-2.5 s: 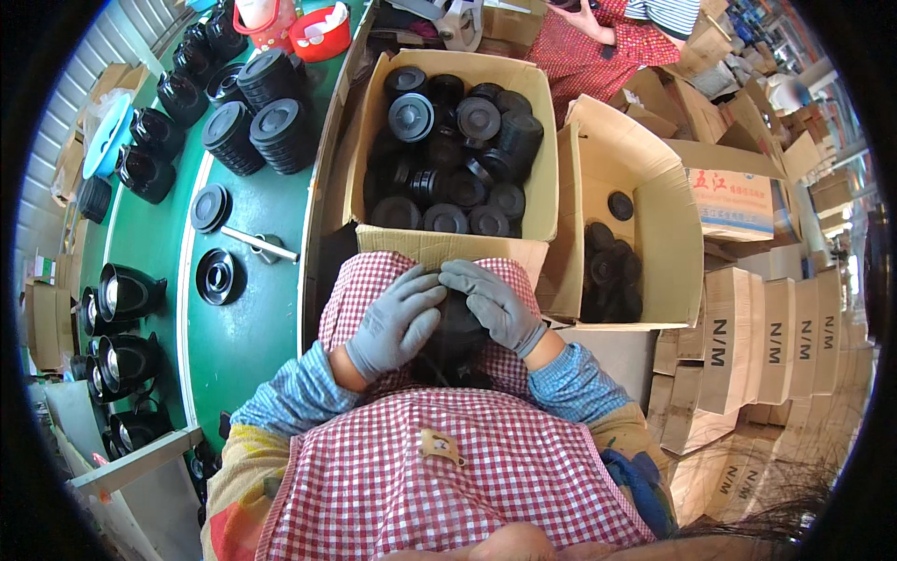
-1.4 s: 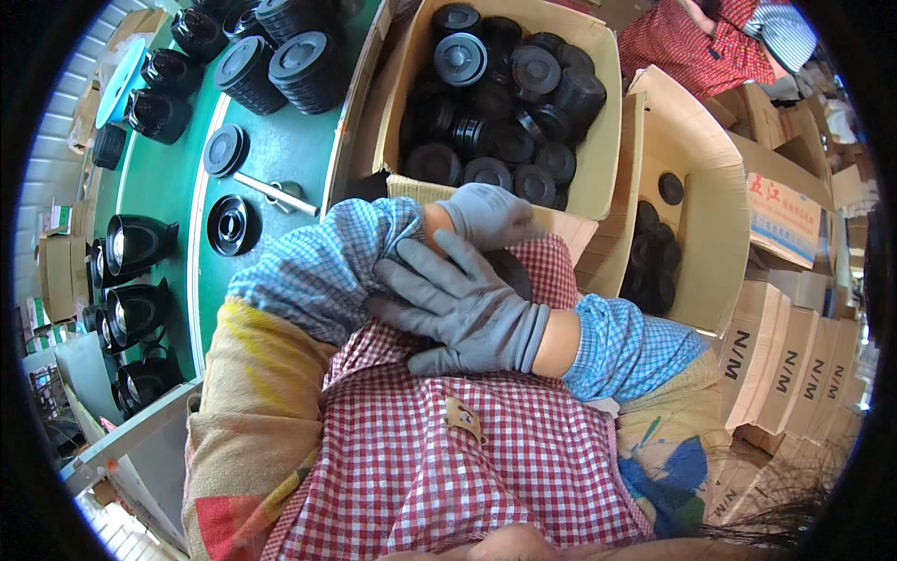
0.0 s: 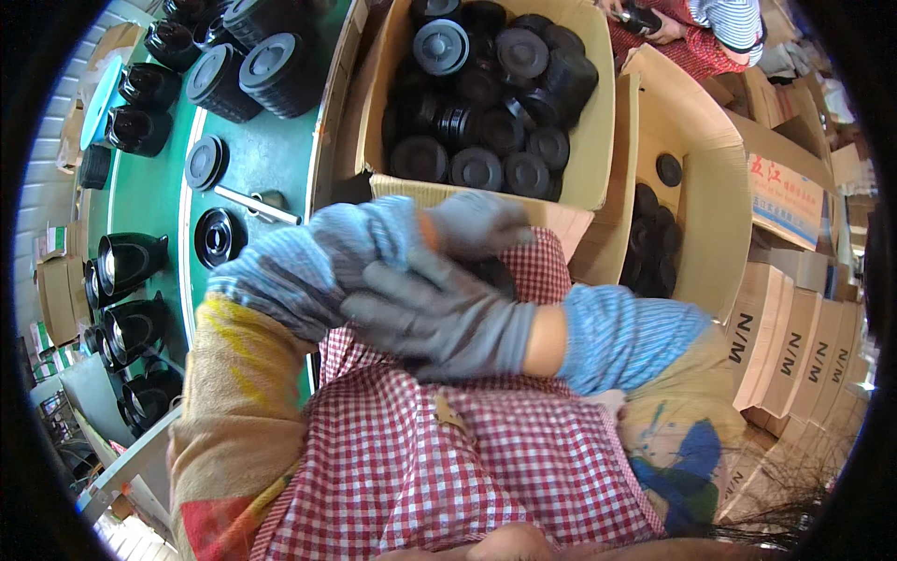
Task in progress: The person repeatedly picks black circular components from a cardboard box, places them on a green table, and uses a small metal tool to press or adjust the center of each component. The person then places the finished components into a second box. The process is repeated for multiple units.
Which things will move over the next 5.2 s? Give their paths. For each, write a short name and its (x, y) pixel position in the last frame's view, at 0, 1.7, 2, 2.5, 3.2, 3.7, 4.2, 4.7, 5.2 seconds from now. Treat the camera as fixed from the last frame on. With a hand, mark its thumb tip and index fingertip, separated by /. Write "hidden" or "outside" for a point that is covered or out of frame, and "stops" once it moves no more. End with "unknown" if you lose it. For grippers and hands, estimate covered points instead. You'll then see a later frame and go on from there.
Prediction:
black thermos jug: (484, 280) (465, 319) (449, 321) (452, 341) (445, 340) (466, 308) (414, 295) (135, 163) (127, 150)
round black base cap: (484, 275) (470, 285) (451, 288) (457, 309) (470, 295) (478, 285) (457, 357) hidden hidden
left hand: (519, 258)/(521, 243) (438, 247)/(446, 227) (451, 243)/(469, 235) (493, 276)/(513, 267) (513, 265)/(506, 270) (403, 190)/(412, 197) (330, 321)/(371, 329) (136, 181)/(133, 185) (141, 152)/(125, 159)
right hand: (425, 365)/(378, 322) (508, 292)/(481, 232) (489, 310)/(485, 258) (484, 368)/(431, 322) (468, 374)/(414, 341) (484, 246)/(473, 209) (454, 351)/(438, 234) (432, 202)/(430, 174) (514, 241)/(513, 217)

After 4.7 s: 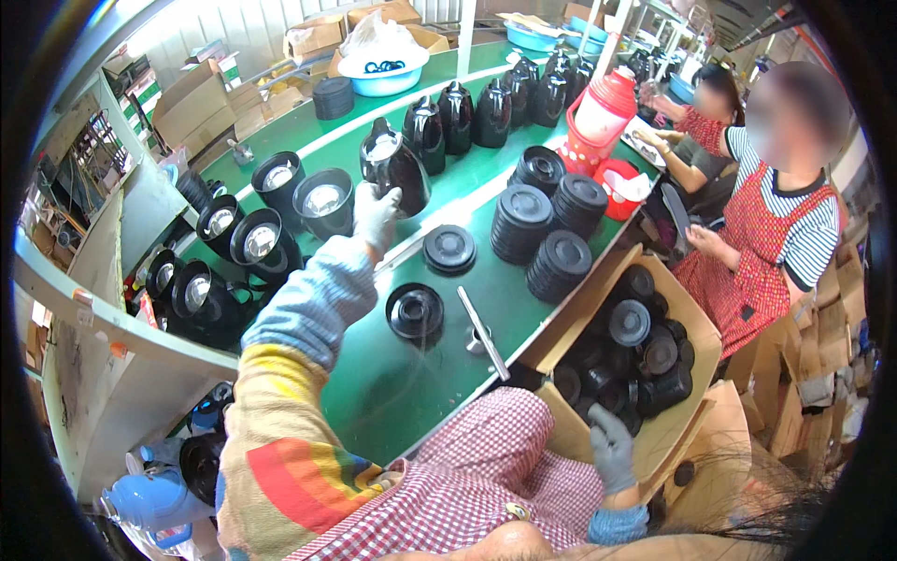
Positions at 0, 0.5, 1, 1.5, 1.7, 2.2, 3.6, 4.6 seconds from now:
black thermos jug: (394, 168) (387, 144) stops
black thermos jug: (325, 205) (325, 205) (344, 200) (572, 451) (539, 485) (553, 501) (564, 517) (560, 522)
round black base cap: (568, 254) (568, 254) (568, 254) (568, 254) (568, 254) (568, 254) (596, 507) (589, 511)
left hand: (397, 192)/(388, 188) (409, 171)/(390, 153) (349, 229)/(352, 201) (565, 495)/(569, 478) (556, 531)/(560, 511) (557, 310)/(556, 294) (591, 476)/(594, 484) (577, 499)/(584, 495)
right hand: (592, 432)/(596, 413) (591, 475)/(596, 460) (590, 470)/(594, 454) (607, 454)/(617, 422) (574, 481)/(565, 454) (583, 480)/(574, 457) (602, 515)/(592, 501) (602, 506)/(590, 485)

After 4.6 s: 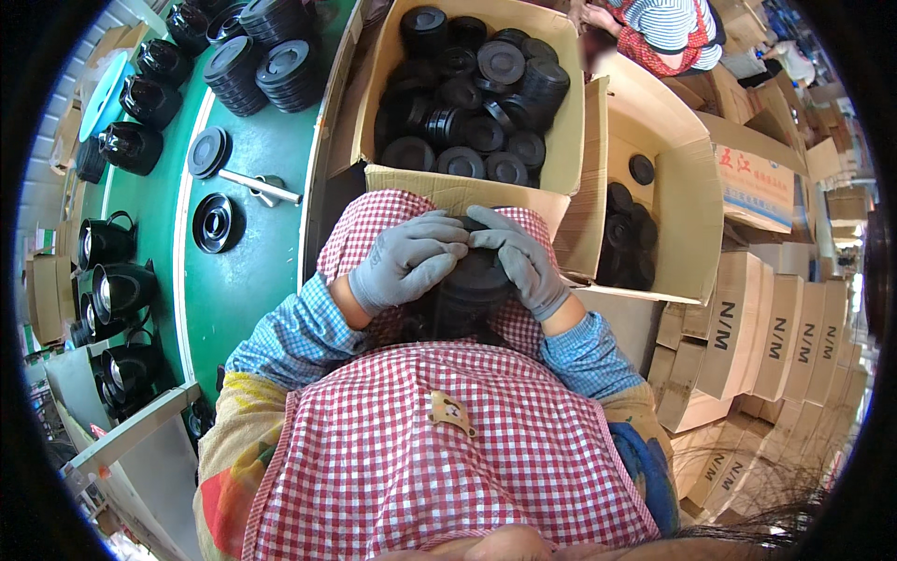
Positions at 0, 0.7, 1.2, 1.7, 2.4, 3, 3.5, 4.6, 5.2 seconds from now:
black thermos jug: (464, 302) (449, 300) (445, 299) (442, 300) (427, 306) (427, 308) (444, 286) (442, 304) (444, 300)
round black base cap: (472, 269) (456, 265) (449, 261) hidden hidden hidden hidden hidden hidden
left hand: (450, 263)/(461, 251) (440, 227)/(463, 234) (422, 251)/(440, 233) (473, 214)/(479, 208) (497, 217)/(494, 205) (489, 225)/(489, 218) (501, 236)/(504, 228) (496, 268)/(495, 256) (485, 259)/(485, 250)
right hand: (500, 251)/(472, 235) (477, 278)/(476, 229) (485, 272)/(472, 227) (448, 325)/(408, 249) (435, 337)/(383, 265) (451, 330)/(408, 275) (416, 334)/(377, 287) (431, 332)/(386, 296) (435, 333)/(393, 294)

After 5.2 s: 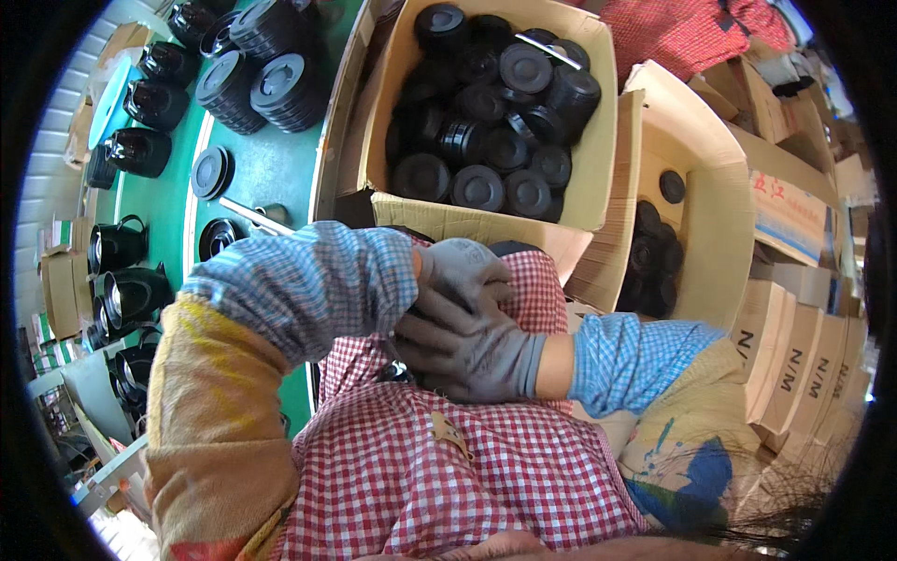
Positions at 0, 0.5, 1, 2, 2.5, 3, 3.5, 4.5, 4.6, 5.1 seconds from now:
black thermos jug: (442, 358) (456, 346) (408, 370) (166, 128) stops
black thermos jug: (116, 247) (116, 247) (116, 247) (116, 247) (113, 235) (87, 224) (280, 249) (449, 331) stops
round black base cap: hidden (463, 318) (439, 434) hidden hidden hidden hidden hidden hidden hidden
round black base cap: (279, 80) (279, 80) (279, 80) (279, 80) (279, 80) (279, 80) (279, 80) (279, 80) (285, 76) (367, 147)
left hand: (490, 309)/(493, 294) (395, 299)/(419, 281) (331, 352)/(365, 356) (171, 126)/(165, 134) (114, 217)/(101, 218) (88, 232)/(88, 216) (260, 289)/(249, 281) (311, 109)/(290, 80) (298, 96)/(278, 69) (329, 191)/(341, 147)
right hand: (431, 388)/(389, 350) (464, 312)/(454, 270) (449, 452)/(429, 319) (124, 313)/(114, 270) (453, 187)/(417, 137) (554, 253)/(546, 223) (450, 300)/(433, 242) (481, 298)/(474, 276) (502, 276)/(495, 250) (542, 241)/(546, 174)

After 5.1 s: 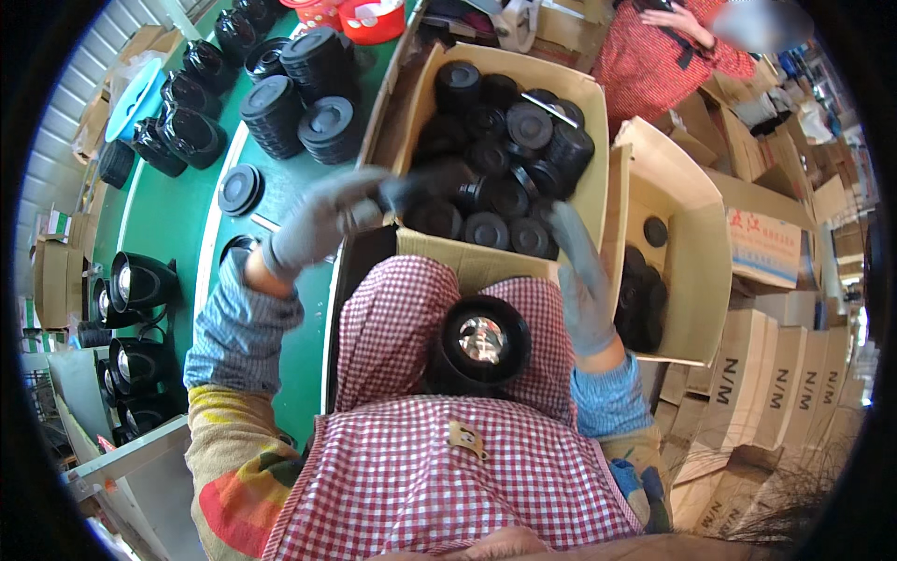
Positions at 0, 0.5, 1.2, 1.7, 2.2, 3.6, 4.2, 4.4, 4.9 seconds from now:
black thermos jug: (478, 346) (473, 376) (469, 375) (490, 372) (495, 363) (460, 373) (477, 359) stops
round black base cap: (425, 185) (490, 357) (484, 355) (503, 352) (501, 348) hidden hidden (486, 340) (487, 343)
left hand: (385, 220)/(393, 184) (465, 316)/(492, 319) (472, 334)/(490, 329) (493, 417)/(513, 331) (491, 388)/(492, 302) (508, 291)/(509, 276) (525, 307)/(520, 303) (512, 316)/(521, 302) (503, 320)/(515, 312)
right hand: (563, 265)/(561, 215) (516, 359)/(500, 341) (505, 343)/(516, 349) (533, 333)/(518, 285) (512, 360)/(500, 308) (467, 404)/(434, 346) (439, 400)/(410, 360) (485, 386)/(456, 363) (494, 378)/(457, 351)

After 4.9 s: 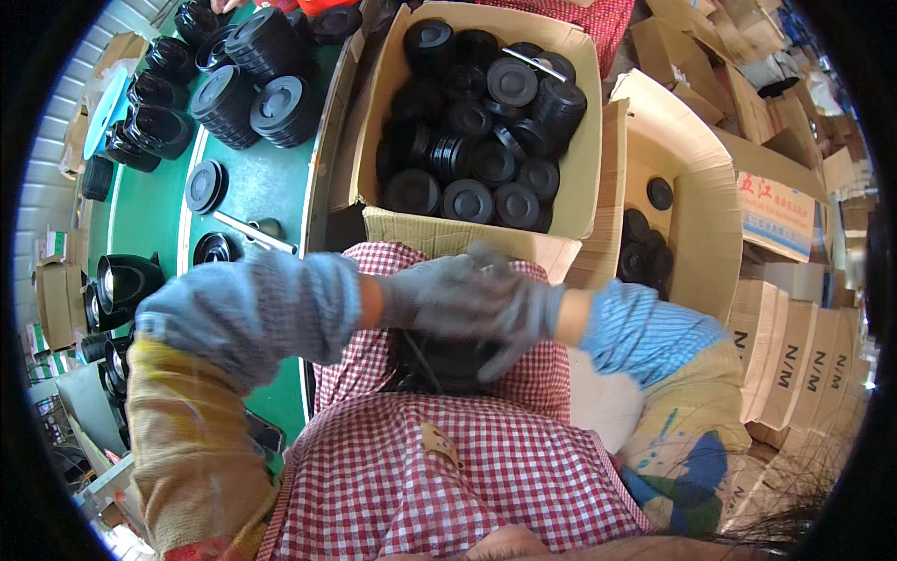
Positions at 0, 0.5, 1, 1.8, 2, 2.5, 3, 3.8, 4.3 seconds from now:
black thermos jug: (448, 353) (448, 353) (446, 347) (450, 354) (454, 356) (141, 219) (125, 185) (129, 175) (129, 175)
black thermos jug: (129, 282) (129, 282) (129, 282) (129, 282) (129, 282) (129, 282) (129, 282) (114, 271) (424, 317)
round black base cap: (455, 334) (456, 335) (454, 329) (459, 332) (484, 345) hidden hidden hidden hidden
left hand: (477, 305)/(493, 295) (473, 307)/(495, 287) (481, 309)/(496, 294) (395, 309)/(415, 294) (353, 333)/(373, 345) (144, 264)/(145, 240) (134, 184)/(132, 190) (137, 295)/(120, 285) (439, 366)/(432, 330)
right hand: (467, 371)/(426, 341) (485, 377)/(430, 346) (471, 376)/(421, 341) (456, 320)/(442, 284) (490, 327)/(473, 272) (452, 234)/(442, 201) (514, 252)/(511, 231) (505, 276)/(501, 252) (455, 275)/(443, 236)

